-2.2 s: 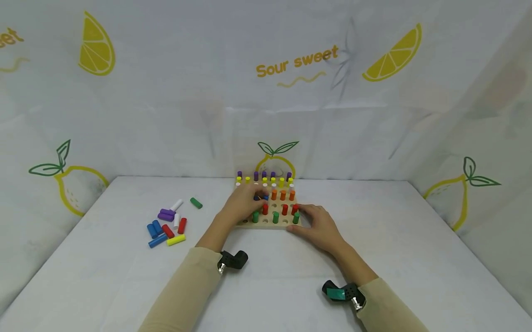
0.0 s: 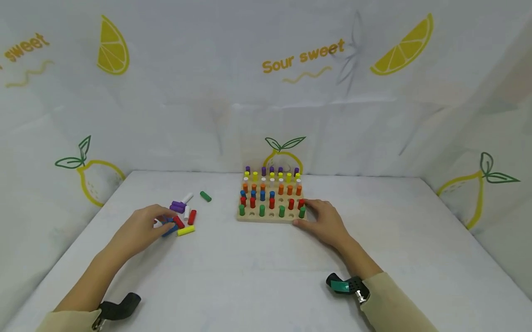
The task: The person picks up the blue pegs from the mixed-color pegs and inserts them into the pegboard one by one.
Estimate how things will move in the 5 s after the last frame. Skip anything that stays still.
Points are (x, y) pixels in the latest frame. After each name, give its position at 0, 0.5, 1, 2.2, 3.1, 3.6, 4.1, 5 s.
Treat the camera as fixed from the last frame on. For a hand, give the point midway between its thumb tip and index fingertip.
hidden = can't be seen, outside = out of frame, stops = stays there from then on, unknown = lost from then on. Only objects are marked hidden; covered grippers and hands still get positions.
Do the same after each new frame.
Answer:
blue peg: (170, 231) (171, 229) (176, 223) (258, 187) (282, 191) (281, 193) stops
left hand: (180, 224) (178, 235) (182, 227) (267, 190) (291, 193) (289, 193) (289, 195) (285, 196)

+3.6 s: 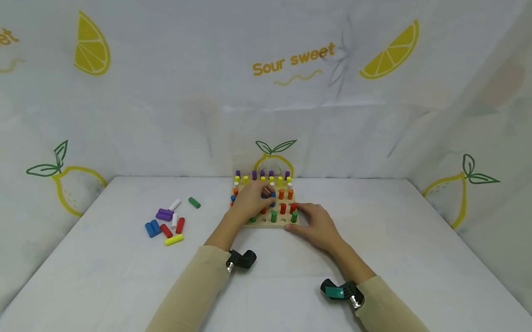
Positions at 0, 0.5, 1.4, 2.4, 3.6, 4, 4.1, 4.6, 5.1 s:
blue peg: (150, 230) (150, 230) (150, 230) hidden (150, 231) (148, 233) (148, 234) (153, 231) (167, 217)
left hand: (281, 197) (281, 199) (277, 200) (204, 211) (156, 234) (156, 237) (158, 236) (160, 236) (178, 223)

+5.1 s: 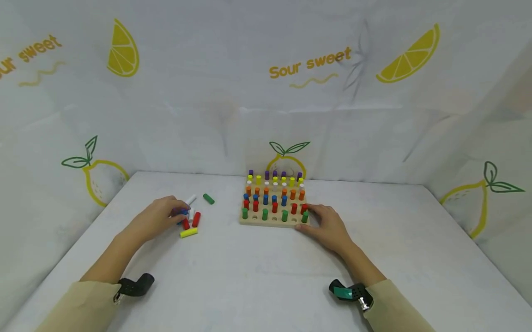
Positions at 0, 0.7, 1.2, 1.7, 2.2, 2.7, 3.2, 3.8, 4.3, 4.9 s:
blue peg: (183, 211) (232, 193) (271, 186) (290, 186) (294, 193) (292, 198) stops
left hand: (193, 217) (241, 196) (279, 189) (300, 188) (304, 194) (301, 200) (301, 201) (272, 196) (215, 201) (184, 219)

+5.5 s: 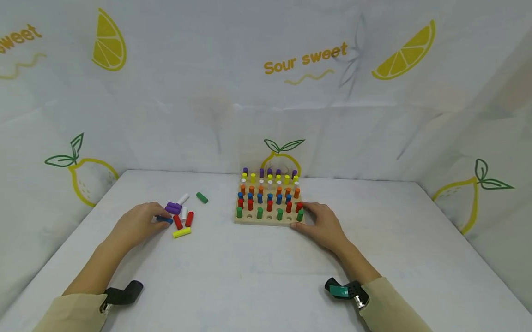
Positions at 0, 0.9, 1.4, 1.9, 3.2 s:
blue peg: (165, 219) (185, 205) (225, 190) (272, 185) hidden
left hand: (175, 225) (193, 210) (234, 195) (280, 189) unknown

